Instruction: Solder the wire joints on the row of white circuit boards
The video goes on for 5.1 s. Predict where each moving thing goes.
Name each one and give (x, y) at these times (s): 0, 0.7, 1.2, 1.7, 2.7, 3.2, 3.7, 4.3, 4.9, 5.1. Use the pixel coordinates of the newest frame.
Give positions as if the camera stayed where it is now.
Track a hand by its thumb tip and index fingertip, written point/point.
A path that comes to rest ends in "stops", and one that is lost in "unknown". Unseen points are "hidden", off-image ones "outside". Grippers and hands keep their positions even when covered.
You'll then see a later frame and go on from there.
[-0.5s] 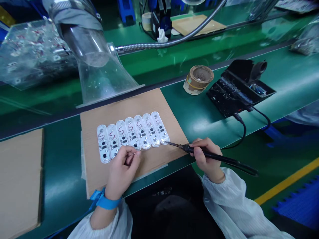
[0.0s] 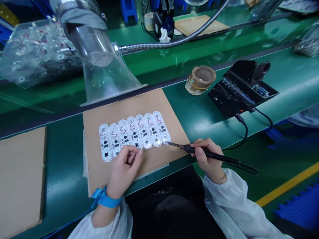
black soldering iron: (203, 152) (196, 155) (196, 154) (195, 154) (191, 155) (193, 154) (185, 153) stops
thin solder wire: (142, 151) (137, 152) (139, 152) (138, 152) (139, 151) (135, 151) (129, 154) (131, 154) stops
left hand: (139, 151)/(137, 155) (134, 153)/(132, 156) (135, 153)/(134, 157) (135, 153)/(133, 156) (135, 152)/(134, 157) (133, 152)/(132, 155) (127, 155)/(125, 156) (128, 156)/(128, 157) stops
right hand: (193, 147)/(192, 148) (189, 149)/(188, 150) (188, 149)/(186, 150) (188, 149)/(186, 150) (182, 152)/(181, 151) (186, 149)/(184, 149) (180, 148)/(178, 149) stops

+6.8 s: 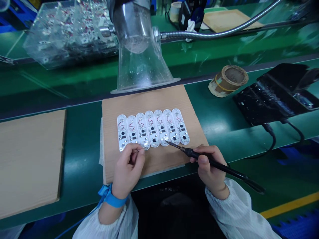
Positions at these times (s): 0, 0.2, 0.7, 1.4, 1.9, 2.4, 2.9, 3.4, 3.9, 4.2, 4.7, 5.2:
black soldering iron: (203, 159) (207, 156) (220, 138) (221, 136) (198, 162) (195, 161) (197, 161) (193, 161) (191, 161) (189, 162) (192, 161) (188, 162)
thin solder wire: (144, 149) (140, 148) (106, 146) (124, 131) (137, 142) stops
left hand: (141, 150)/(143, 152) (135, 151)/(137, 150) (102, 146)/(102, 148) (122, 132)/(122, 134) (135, 140)/(135, 143) (137, 139)/(137, 141) (136, 140)/(136, 142) (137, 140)/(138, 142) stops
right hand: (197, 155)/(194, 151) (203, 156)/(200, 148) (214, 136)/(216, 128) (208, 131)/(216, 126) (189, 156)/(189, 154) (186, 156)/(186, 154) (188, 157)/(188, 154) (184, 157)/(184, 153) (183, 158)/(183, 154) (181, 158)/(181, 154) (183, 158)/(183, 154) (180, 158)/(180, 155)

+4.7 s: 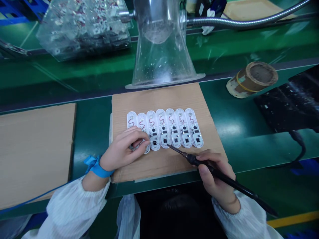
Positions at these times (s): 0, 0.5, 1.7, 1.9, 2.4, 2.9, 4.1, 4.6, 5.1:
black soldering iron: (207, 168) (203, 169) (186, 169) (185, 170) (183, 170) (181, 169) (179, 170) (180, 170) (174, 164)
thin solder wire: (150, 142) (150, 142) (128, 147) (129, 148) (129, 148) (129, 149) (128, 149) (126, 149) (124, 147)
left hand: (147, 141)/(148, 144) (149, 142)/(150, 144) (126, 148)/(124, 149) (127, 147)/(126, 149) (127, 148)/(126, 150) (128, 148)/(126, 150) (127, 149)/(124, 151) (125, 148)/(123, 151) (121, 146)/(119, 149)
right hand: (197, 163)/(197, 159) (193, 163)/(193, 160) (177, 165)/(176, 160) (175, 164)/(175, 160) (174, 166)/(174, 161) (171, 165)/(172, 161) (170, 169)/(171, 162) (171, 170)/(172, 162) (165, 161)/(165, 156)

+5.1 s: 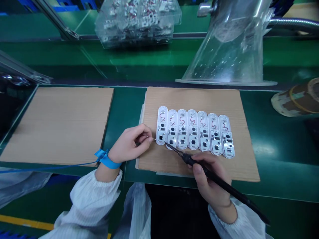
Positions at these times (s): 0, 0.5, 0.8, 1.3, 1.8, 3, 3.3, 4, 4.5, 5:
black soldering iron: (202, 169) (201, 168) (200, 169) (199, 168) (197, 168) (208, 171) outside hidden outside outside
thin solder wire: (153, 139) (153, 139) (153, 139) (153, 139) (153, 139) (151, 134) (149, 132) (139, 131) (132, 131) (128, 143)
left hand: (151, 138)/(149, 140) (151, 138)/(149, 140) (151, 138)/(150, 141) (151, 138)/(150, 141) (150, 138)/(149, 142) (149, 135)/(146, 136) (149, 131)/(145, 133) unknown
right hand: (192, 164)/(193, 159) (191, 163)/(191, 159) (189, 164)/(190, 159) (188, 165)/(188, 158) (185, 168)/(187, 158) (199, 169)/(197, 158) outside/(311, 137) unknown

